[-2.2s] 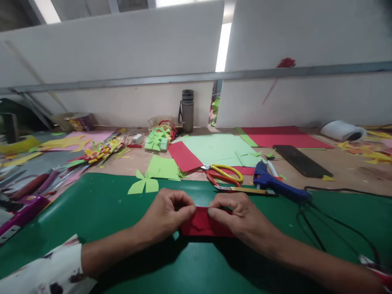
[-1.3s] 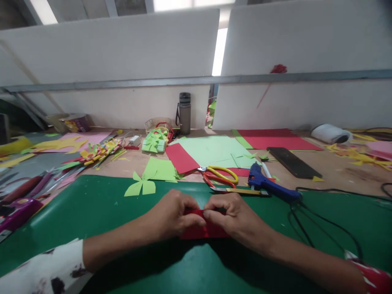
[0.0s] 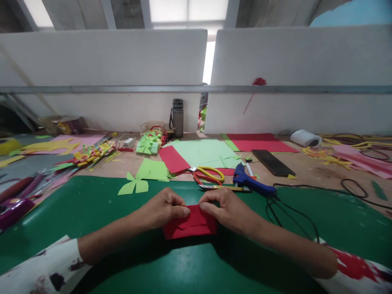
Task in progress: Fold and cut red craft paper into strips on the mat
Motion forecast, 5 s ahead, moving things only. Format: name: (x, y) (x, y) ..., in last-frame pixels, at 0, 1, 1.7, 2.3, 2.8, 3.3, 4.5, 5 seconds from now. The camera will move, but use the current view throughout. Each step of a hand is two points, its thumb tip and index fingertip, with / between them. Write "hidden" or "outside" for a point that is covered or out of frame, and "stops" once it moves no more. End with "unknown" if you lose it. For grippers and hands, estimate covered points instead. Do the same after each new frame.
folded red paper envelope: (190, 222) (191, 201) (191, 203) (191, 206) (188, 211) stops
left hand: (193, 214)/(181, 223) (181, 202)/(181, 184) (183, 193)/(189, 197) (186, 195)/(190, 196) (186, 204)/(187, 203) (180, 205)/(184, 204) (174, 201)/(177, 209) (167, 206)/(176, 212)
right hand: (202, 204)/(202, 217) (202, 193)/(198, 184) (201, 195)/(198, 196) (201, 196)/(198, 197) (204, 180)/(199, 204) (195, 203)/(191, 204) (199, 205)/(200, 210) (203, 212)/(202, 214)

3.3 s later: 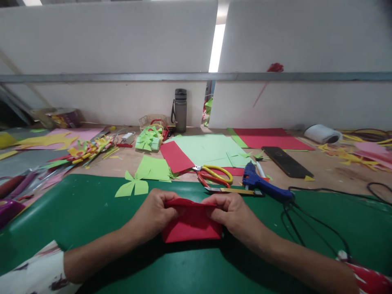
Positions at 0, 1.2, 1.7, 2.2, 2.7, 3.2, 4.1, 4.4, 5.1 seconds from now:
folded red paper envelope: (192, 221) (191, 221) (191, 221) (192, 223) (192, 222) (192, 222) (195, 216) (193, 210) (193, 209)
left hand: (184, 213)/(189, 212) (177, 206)/(181, 215) (169, 213)/(179, 220) (175, 216)/(190, 214) (174, 217)/(181, 218) unknown
right hand: (202, 212)/(197, 213) (206, 212)/(206, 217) (210, 220)/(209, 221) (211, 221)/(201, 216) (217, 218)/(214, 220) (207, 205)/(210, 211) (202, 203)/(199, 211) (206, 200)/(200, 207) (212, 200)/(204, 209)

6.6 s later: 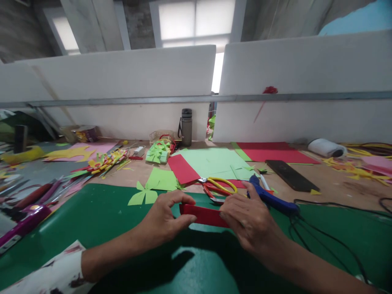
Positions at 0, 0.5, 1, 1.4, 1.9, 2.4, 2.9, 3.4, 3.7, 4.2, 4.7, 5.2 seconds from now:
folded red paper envelope: (205, 216) (204, 224) (206, 226) (207, 225) (207, 228) (208, 230) (210, 232) (216, 233) (217, 238) (214, 230) (210, 227) (199, 213)
left hand: (192, 215)/(194, 208) (198, 216)/(199, 222) (195, 214)/(198, 220) (191, 216)/(197, 219) (196, 216)/(199, 222) (205, 221)/(203, 224) (201, 222)/(196, 228) (195, 223)/(202, 220) (200, 239)/(202, 235) (181, 211)/(183, 214) (201, 227)/(207, 216) (190, 207)/(193, 205)
right hand: (228, 212)/(226, 225) (215, 216)/(213, 228) (220, 216)/(221, 231) (219, 216)/(222, 231) (218, 218)/(218, 232) (211, 215)/(214, 227) (214, 215)/(217, 228) (216, 213)/(222, 226) (215, 218)/(220, 231) (218, 211)/(222, 223) (215, 204)/(216, 218) (218, 218)/(209, 202)

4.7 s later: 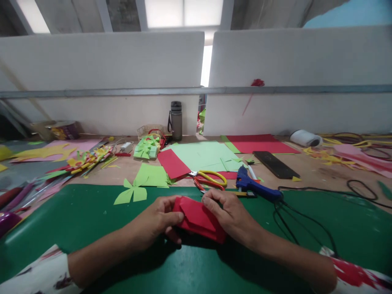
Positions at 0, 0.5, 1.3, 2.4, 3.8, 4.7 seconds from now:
folded red paper envelope: (199, 219) (189, 207) (195, 210) (183, 190) (166, 175) (166, 175)
long red paper sheet: (173, 164) (173, 164) (173, 164) (173, 164) (198, 217) (182, 214)
left hand: (191, 219)/(197, 209) (180, 200)/(183, 199) (184, 221)/(186, 189) (173, 205)/(185, 189) (185, 222)/(192, 220) (191, 229)/(195, 231)
right hand: (205, 196)/(206, 210) (208, 210)/(199, 194) (208, 193)/(202, 194) (209, 178)/(200, 174) (238, 245)/(218, 238) (223, 232)/(222, 241)

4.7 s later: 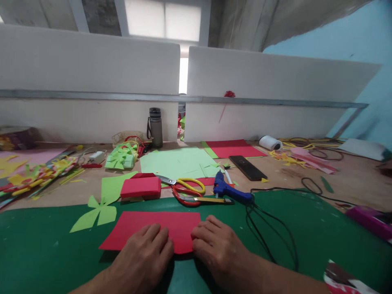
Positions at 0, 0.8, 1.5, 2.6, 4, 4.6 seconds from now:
long red paper sheet: (154, 231) (165, 231) (175, 237) (178, 232) (174, 232) (175, 232)
left hand: (165, 246)/(170, 248) (146, 241)/(142, 258) (133, 244)/(125, 257) (135, 239)/(135, 233) (137, 235)/(130, 250) (138, 233)/(131, 250)
right hand: (198, 244)/(197, 254) (206, 240)/(211, 252) (213, 232)/(212, 235) (210, 227)/(210, 218) (211, 220)/(212, 229) (211, 218)/(212, 227)

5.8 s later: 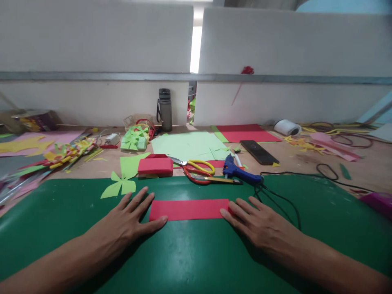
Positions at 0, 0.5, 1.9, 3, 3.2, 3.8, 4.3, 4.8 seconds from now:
long red paper sheet: (190, 210) (192, 211) (183, 195) (190, 197) (184, 193) (180, 203) stops
left hand: (136, 223)/(166, 220) (142, 218)/(158, 208) (177, 198)/(184, 199) (167, 203)/(172, 201) (149, 198)/(157, 197) (181, 229)/(193, 207) (175, 218)/(181, 215) (196, 217)/(203, 201)
right hand: (240, 223)/(222, 212) (242, 214)/(231, 207) (223, 199)/(216, 198) (219, 199)/(210, 201) (222, 194)/(215, 196) (221, 185)/(219, 185) (236, 187)/(228, 187) (234, 182)/(236, 189)

